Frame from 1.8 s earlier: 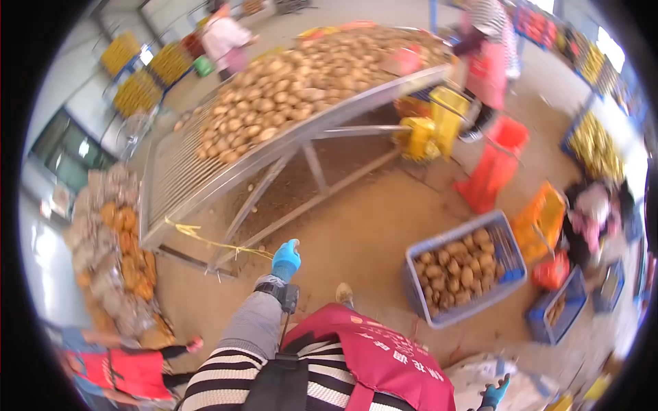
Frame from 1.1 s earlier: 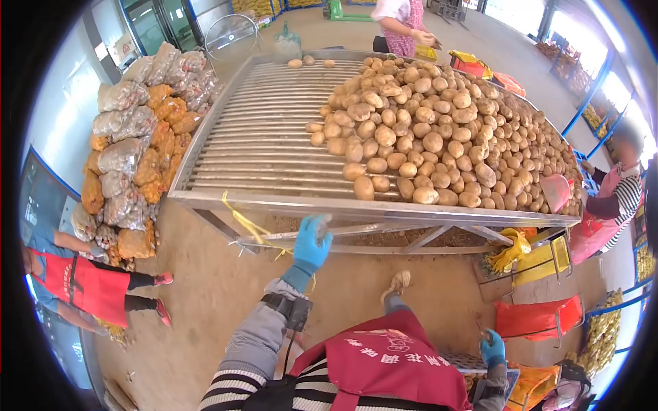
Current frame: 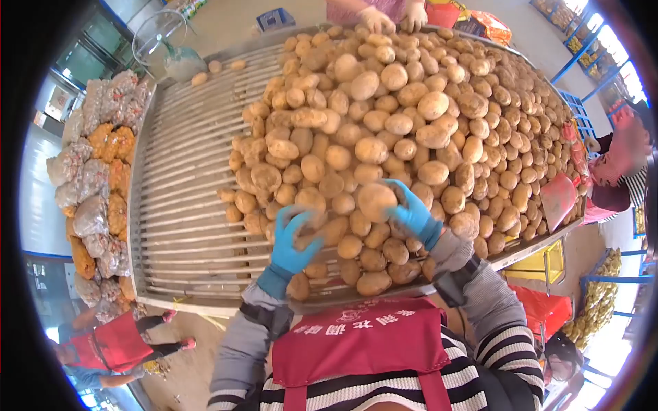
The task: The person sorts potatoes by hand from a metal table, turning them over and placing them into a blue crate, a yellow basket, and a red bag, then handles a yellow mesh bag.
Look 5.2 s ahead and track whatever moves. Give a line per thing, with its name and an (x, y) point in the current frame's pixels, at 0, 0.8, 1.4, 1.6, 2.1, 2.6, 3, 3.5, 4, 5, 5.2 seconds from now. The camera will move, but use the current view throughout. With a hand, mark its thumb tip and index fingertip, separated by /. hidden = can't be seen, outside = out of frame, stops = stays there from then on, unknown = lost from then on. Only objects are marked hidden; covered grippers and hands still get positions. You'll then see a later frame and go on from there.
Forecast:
large round potato: (376, 201) (318, 236) (291, 239) (284, 237) (250, 233) (247, 268) (247, 262) (247, 260) (252, 260) (451, 291) (505, 299)
oblong potato: hidden hidden hidden hidden hidden hidden hidden hidden (313, 143) (499, 380) (493, 407)
left hand: (324, 240)/(313, 206) (319, 251)/(323, 214) (303, 256)/(296, 210) (297, 255)/(289, 209) (252, 244)/(256, 216) (228, 256)/(240, 251) (232, 250)/(243, 244) (233, 251)/(243, 242) (236, 250)/(246, 239) (464, 275)/(471, 271) (518, 290)/(515, 288)
right hand: (381, 207)/(372, 187) (333, 258)/(315, 223) (300, 237)/(298, 226) (295, 236)/(285, 224) (275, 159)/(269, 144) (310, 133)/(296, 104) (305, 137)/(301, 137) (264, 130)/(247, 129) (309, 132)/(306, 139) (499, 385)/(502, 372) outside/(498, 401)

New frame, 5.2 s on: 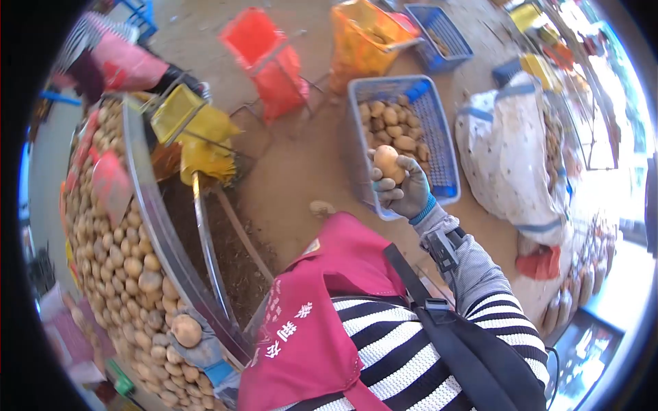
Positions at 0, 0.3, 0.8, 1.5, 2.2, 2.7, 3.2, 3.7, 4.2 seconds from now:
red plastic scoop: (112, 185) (112, 185) (112, 185) (112, 185) (112, 185) (112, 185) (112, 185) (89, 207) outside
large round potato: (186, 330) (166, 278) (167, 262) (127, 198) (102, 200) (102, 217) (178, 309) (245, 383) (313, 409)
oblong potato: (388, 163) (417, 151) (421, 171) hidden hidden hidden hidden hidden hidden
left hand: (170, 327)/(174, 308) (151, 274)/(158, 261) (148, 258)/(159, 242) (109, 185)/(129, 163) (94, 197)/(101, 186) (92, 221)/(98, 214) (177, 327)/(172, 311) (252, 398)/(243, 388) outside
right hand: (401, 158)/(373, 154) (423, 149)/(409, 147) (416, 178)/(423, 157) (204, 130)/(190, 104) (101, 196)/(95, 193) (98, 195)/(94, 203) (100, 149)/(92, 165) (74, 149)/(67, 163) outside

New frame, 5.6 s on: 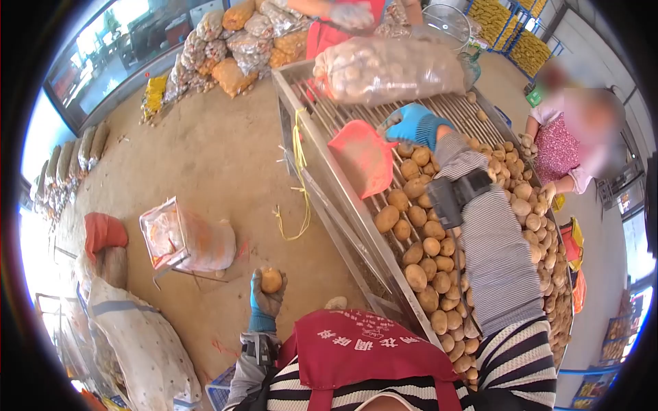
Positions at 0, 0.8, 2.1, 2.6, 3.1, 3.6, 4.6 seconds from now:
red plastic scoop: (363, 156) (363, 157) hidden (389, 178) stops
large round potato: (270, 279) (280, 266) outside outside hidden hidden hidden
smooth oval potato: hidden hidden hidden hidden hidden (516, 360) outside
left hand: (254, 272)/(265, 270) (266, 256)/(273, 256) (481, 397)/(476, 395) (481, 384)/(480, 383) (491, 369)/(489, 361) (522, 357)/(520, 357) outside
right hand: (388, 139)/(387, 133) (371, 135)/(375, 130) outside outside (495, 372)/(507, 361) (516, 368)/(524, 360) outside

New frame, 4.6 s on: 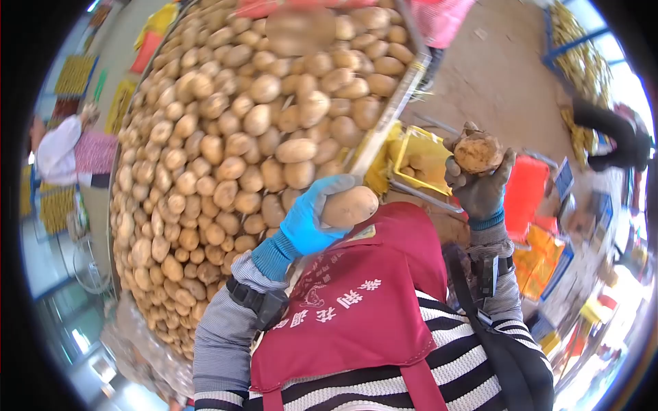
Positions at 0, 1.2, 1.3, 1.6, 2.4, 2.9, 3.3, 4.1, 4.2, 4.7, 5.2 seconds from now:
smooth oval potato: (349, 208) (561, 297) hidden hidden hidden hidden hidden hidden hidden hidden hidden
dirt-patched potato: (478, 153) (544, 304) (536, 280) (416, 236) (226, 251) (197, 204) (175, 186) (104, 247) (93, 259) (110, 266) (129, 242)
left hand: (354, 230)/(349, 180) (440, 237)/(441, 222) (434, 235)/(436, 218) (415, 261)/(421, 200) (239, 257)/(218, 234) (178, 207)/(189, 189) (157, 180)/(171, 165) (89, 254)/(88, 224) (80, 273)/(75, 247) (93, 272)/(92, 247) (109, 243)/(117, 214)
right hand: (517, 148)/(467, 126) (552, 313)/(552, 295) (549, 285)/(543, 270) (440, 225)/(406, 216) (243, 259)/(230, 224) (204, 211)/(193, 175) (185, 213)/(155, 170) (107, 275)/(84, 235) (102, 282)/(66, 250) (114, 290)/(75, 267) (120, 258)/(111, 234)

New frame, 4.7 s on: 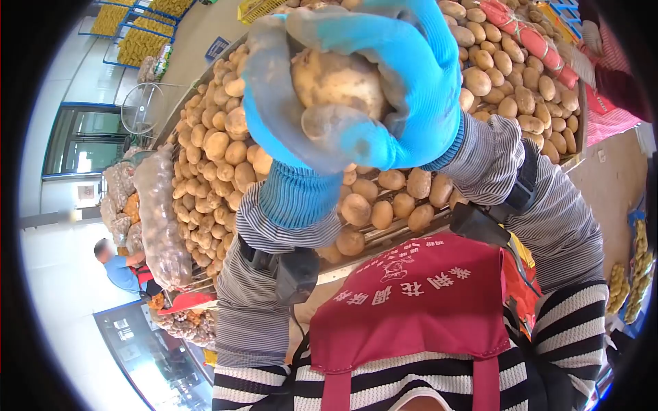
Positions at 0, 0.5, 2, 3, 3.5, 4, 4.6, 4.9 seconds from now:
dirt-patched potato: (337, 84) (332, 89) (392, 102) (401, 129) (402, 130) (380, 156) (380, 178) (374, 176)
greenish round potato: hidden hidden hidden hidden hidden (473, 76) (514, 133) (559, 253)
left hand: (251, 68)/(304, 40) (287, 67)/(329, 51) (380, 97)/(379, 96) (412, 155)/(384, 120) (395, 122)/(396, 110) (365, 133)/(387, 138) (375, 156)/(386, 155) (386, 153)/(397, 156)
right hand: (309, 117)/(303, 10) (315, 93)/(326, 58) (401, 69)/(382, 72) (420, 103)/(402, 109) (421, 108)/(408, 113) (470, 86)/(472, 59) (497, 152)/(529, 105) (570, 260)/(566, 234)

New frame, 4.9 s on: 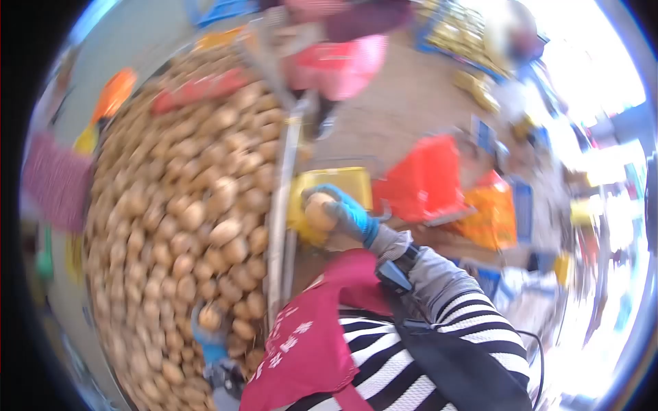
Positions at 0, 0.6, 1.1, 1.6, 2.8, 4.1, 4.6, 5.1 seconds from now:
dirt-patched potato: (210, 319) (210, 316) (217, 325) (201, 312) (169, 305) (166, 303) (159, 313) (174, 316)
small oval potato: hidden hidden (219, 238) (186, 292) (154, 283) (148, 293) (136, 301) (155, 303)
small round potato: hidden hidden hidden (183, 219) (169, 274) (154, 278) (146, 284) (167, 290)
left hand: (197, 300)/(204, 293) (200, 293)/(204, 289) (193, 315)/(207, 309) (177, 290)/(190, 279) (160, 285)/(169, 269) (141, 309)/(154, 279) (133, 317)/(144, 281) (148, 313)/(159, 287)
right hand: (330, 203)/(313, 190) (496, 204)/(491, 199) (228, 243)/(216, 229) (198, 230)/(180, 221) (168, 275)/(156, 265) (170, 297)/(158, 300) (181, 260)/(179, 262) (206, 215)/(188, 213)

